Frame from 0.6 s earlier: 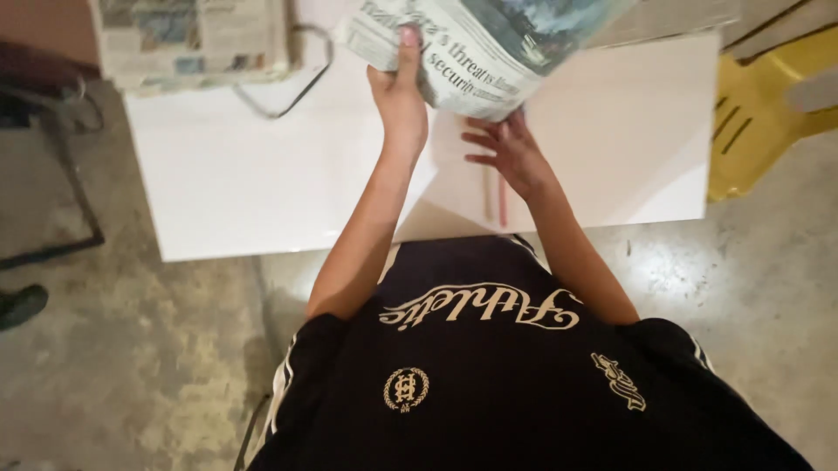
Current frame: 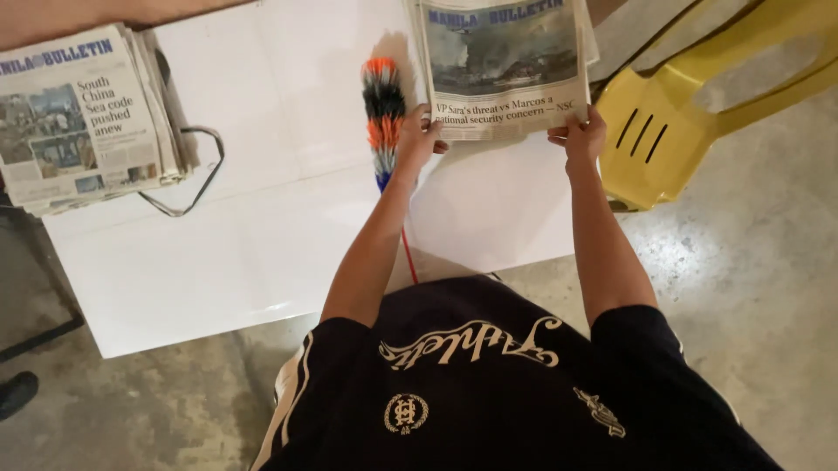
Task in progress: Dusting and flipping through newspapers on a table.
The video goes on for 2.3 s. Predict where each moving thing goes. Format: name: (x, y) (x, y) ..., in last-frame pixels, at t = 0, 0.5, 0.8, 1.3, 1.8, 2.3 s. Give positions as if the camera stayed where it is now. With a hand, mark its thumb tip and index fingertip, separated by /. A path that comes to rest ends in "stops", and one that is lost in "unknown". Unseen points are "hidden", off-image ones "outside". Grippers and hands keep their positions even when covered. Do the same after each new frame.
folded newspaper with South China Sea headline: (76, 118) (76, 118) (76, 118) (76, 118) (231, 157) (251, 184)
left hand: (441, 121)/(438, 108) (431, 128)/(430, 109) (368, 164)/(369, 147) (303, 219)/(299, 203) (224, 246)/(225, 238) (206, 231)/(216, 221)
right hand: (569, 113)/(571, 103) (552, 98)/(578, 74) (490, 129)/(490, 109) (359, 157)/(351, 148) (322, 151)/(300, 143) (350, 212)/(345, 214)

